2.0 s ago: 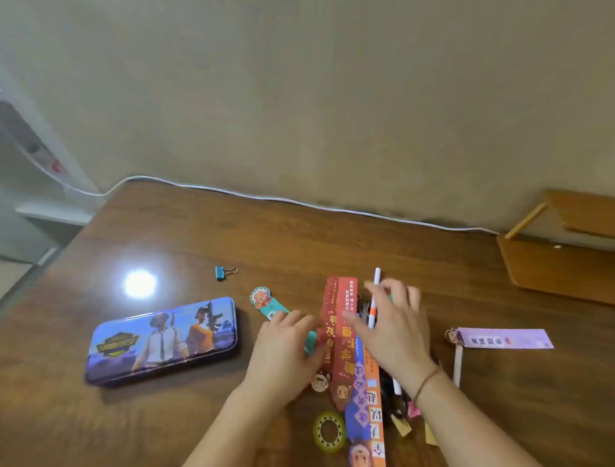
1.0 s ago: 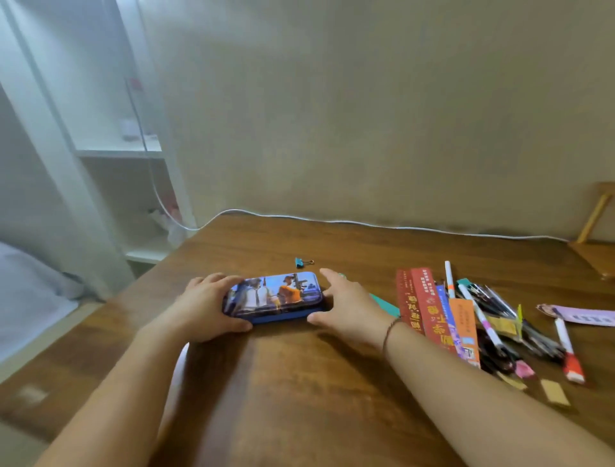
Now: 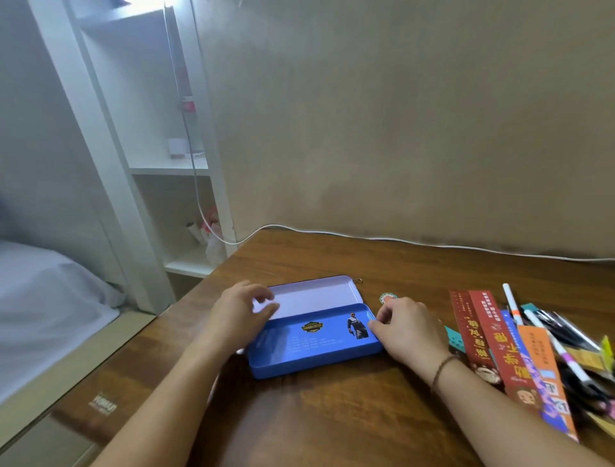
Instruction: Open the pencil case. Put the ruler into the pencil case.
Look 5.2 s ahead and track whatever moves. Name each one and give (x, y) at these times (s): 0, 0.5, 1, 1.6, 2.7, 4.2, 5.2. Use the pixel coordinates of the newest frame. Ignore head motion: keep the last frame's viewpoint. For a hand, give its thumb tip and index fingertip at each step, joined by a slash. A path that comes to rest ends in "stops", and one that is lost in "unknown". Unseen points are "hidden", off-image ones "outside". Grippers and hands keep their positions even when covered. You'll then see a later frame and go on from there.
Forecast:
blue tin pencil case: (309, 329) (307, 326) (316, 319) stops
blue pencil case inner tray: (312, 336) (310, 328) (333, 383) (348, 379) (356, 378) stops
red bookmark ruler with pointed top: (504, 347) (504, 347) (504, 347) (504, 347) (441, 312) (457, 302) (439, 299)
blue-purple bookmark ruler: (533, 371) (533, 371) (533, 371) (533, 371) (566, 380) (475, 327) (464, 319)
orange bookmark ruler: (550, 380) (550, 380) (550, 380) (550, 380) (550, 380) (550, 380) (589, 410)
left hand: (275, 305)/(272, 298) (271, 301)/(277, 306) (289, 367)/(295, 366) (305, 352)/(312, 349) (449, 308)/(469, 307) (475, 326)/(491, 314) (461, 315)/(466, 305)
right hand: (370, 316)/(378, 325) (371, 300)/(372, 304) (403, 346)/(404, 349) (506, 323)/(530, 329) (552, 346)/(596, 360) (527, 324)/(539, 321) (527, 359)/(505, 315)

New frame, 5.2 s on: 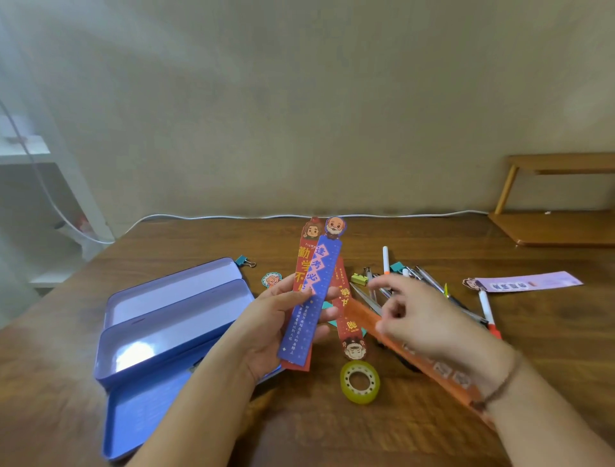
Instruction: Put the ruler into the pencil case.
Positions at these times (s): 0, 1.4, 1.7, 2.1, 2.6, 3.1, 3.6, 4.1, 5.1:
red bookmark ruler with pointed top: (304, 274) (298, 271) (303, 264) (307, 267) (323, 268) (304, 263) hidden hidden hidden
blue-purple bookmark ruler: (313, 294) (308, 271) (311, 263) (315, 250) (329, 260) (308, 254) hidden hidden hidden
orange bookmark ruler: (423, 358) (320, 304) (321, 305) (320, 313) (330, 311) (313, 277) (280, 273) (296, 309) (283, 264)
lilac bookmark ruler: (524, 282) (524, 282) (524, 282) (535, 283) hidden (312, 305) (283, 297) (297, 313) hidden
red bookmark ruler with round top: (347, 310) (347, 310) (347, 310) (347, 310) (347, 310) (347, 310) (347, 292) (362, 331) (286, 307)
left hand: (317, 289)/(324, 277) (324, 288)/(328, 274) (324, 281)/(329, 276) (326, 292)/(333, 277) (337, 288)/(346, 284) (328, 291)/(330, 279) (294, 278)/(302, 278) (309, 267)/(343, 295) (299, 284)/(305, 278)
right hand: (378, 320)/(361, 281) (341, 290)/(355, 306) (495, 287)/(476, 265) (501, 287)/(488, 275) (406, 265)/(415, 256) (371, 285)/(379, 266) (372, 300)/(358, 295) (419, 279)/(410, 273) (346, 334)/(347, 308)

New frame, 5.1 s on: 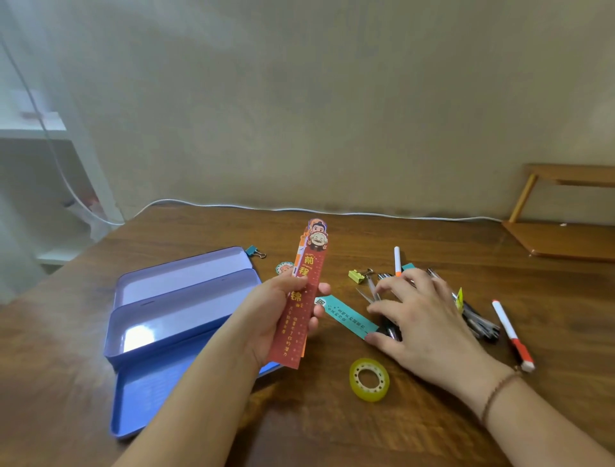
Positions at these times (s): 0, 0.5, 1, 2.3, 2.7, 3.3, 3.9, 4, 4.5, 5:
red bookmark ruler with round top: (301, 299) (302, 300) (302, 300) (308, 328) hidden hidden hidden hidden hidden hidden
teal bookmark ruler: (336, 309) (336, 309) (340, 314) (299, 277) (346, 323) (369, 316) (282, 336) (252, 330) (180, 308) (191, 308)
left hand: (312, 277)/(318, 272) (314, 274)/(318, 278) (315, 273)/(315, 274) (277, 245)/(316, 247) (363, 284)/(386, 318) (349, 304)/(373, 344) (276, 322)/(296, 367) (236, 307)/(254, 344) (146, 342)/(152, 278) (152, 356)/(154, 275)
right hand: (358, 331)/(359, 305) (349, 347)/(360, 310) (356, 333)/(367, 313) (330, 334)/(341, 335) (405, 265)/(438, 215) (433, 270)/(416, 262) (315, 347)/(310, 327) (286, 341)/(275, 319) (195, 300)/(189, 292) (195, 304)/(201, 292)

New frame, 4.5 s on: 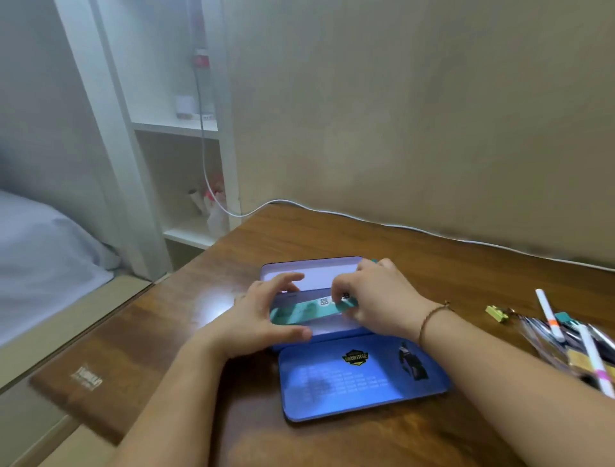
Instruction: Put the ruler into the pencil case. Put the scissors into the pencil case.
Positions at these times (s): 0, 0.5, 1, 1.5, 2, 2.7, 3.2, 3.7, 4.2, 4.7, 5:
teal bookmark ruler: (317, 307) (321, 309) (441, 333) stops
black-handled scissors: (595, 399) (595, 399) (595, 399) (595, 399) (595, 399) (605, 396) outside (598, 334) (541, 346) (391, 344) (381, 344)
left hand: (309, 335)/(306, 275) (309, 349)/(308, 273) (314, 356)/(320, 281) (395, 375)/(380, 290) (552, 361)/(544, 337) (468, 358)/(465, 360) (579, 368)/(557, 358) (580, 338)/(584, 340) (520, 325)/(523, 325) (391, 328)/(382, 293) (390, 380)/(393, 301)
right hand: (338, 304)/(332, 295) (338, 307)/(340, 296) (495, 308)/(504, 312) outside (586, 356)/outside (597, 386)/outside outside outside (581, 367)/(561, 356) (402, 322)/(399, 327) (391, 330)/(384, 320)

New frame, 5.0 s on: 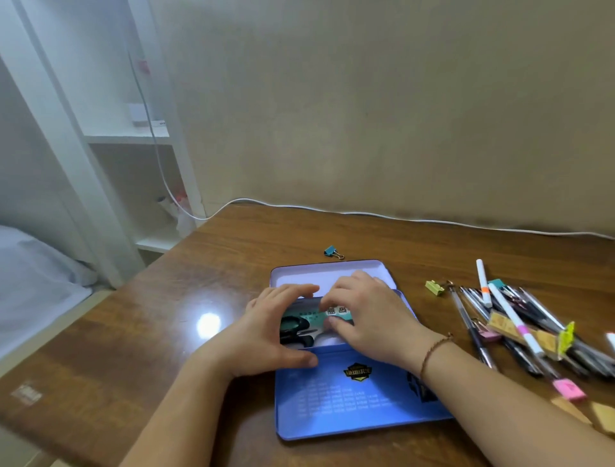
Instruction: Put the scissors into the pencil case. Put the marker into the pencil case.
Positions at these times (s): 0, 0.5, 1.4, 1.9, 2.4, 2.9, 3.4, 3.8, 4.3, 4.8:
black-handled scissors: (309, 329) (338, 330) stops
white marker with pink band: (515, 319) (515, 319) (350, 306) (358, 303) stops
white marker with orange band: (483, 282) (483, 282) (483, 282) (486, 275) (488, 267) (365, 307) stops
left hand: (318, 362)/(323, 287) (332, 357)/(336, 288) (327, 296)/(328, 290) (324, 300)/(328, 291) (324, 306)/(329, 293) (328, 296)/(331, 295) (334, 303)/(330, 295) (333, 308)/(331, 296) (328, 294)/(329, 290) (330, 295)/(331, 293)
right hand: (322, 315)/(318, 307) (513, 298)/(526, 303) (361, 307)/(375, 300) (437, 262)/(462, 277) (496, 269)/(512, 289) (388, 296)/(399, 294) (445, 257)/(449, 257) (524, 278)/(527, 274) (573, 312)/(563, 307) outside

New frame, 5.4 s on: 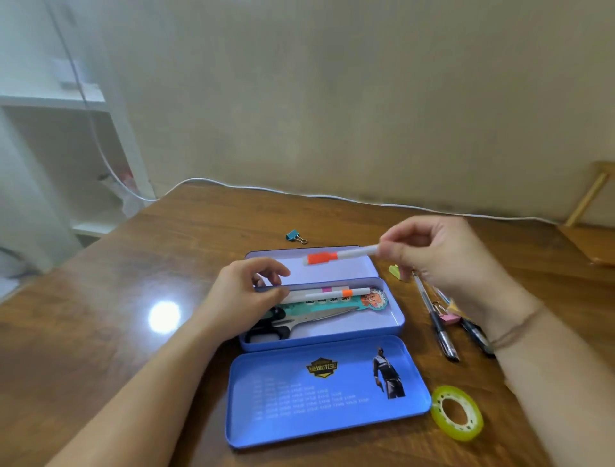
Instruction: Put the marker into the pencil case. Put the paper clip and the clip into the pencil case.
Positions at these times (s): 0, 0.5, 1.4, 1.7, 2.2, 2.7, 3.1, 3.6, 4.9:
white marker with red cap: (341, 254) (318, 302) (323, 303) stops
yellow binder clip: (395, 272) (395, 272) (395, 272) (395, 272) (396, 280) (383, 286) (371, 291) stops
left hand: (286, 287)/(288, 278) (289, 294)/(290, 278) (311, 310)/(314, 294) (315, 334)/(325, 302) (315, 333)/(324, 301) (316, 330)/(320, 300) (318, 328)/(320, 301) (314, 345)/(320, 288) (311, 345)/(319, 290)
right hand: (376, 252)/(380, 249) (342, 286)/(350, 291) (485, 227)/(485, 224) (456, 279)/(448, 270) (401, 275)/(381, 260) (364, 276)/(368, 275) (366, 276)/(375, 277) (535, 393)/(524, 374) (472, 321)/(461, 314)

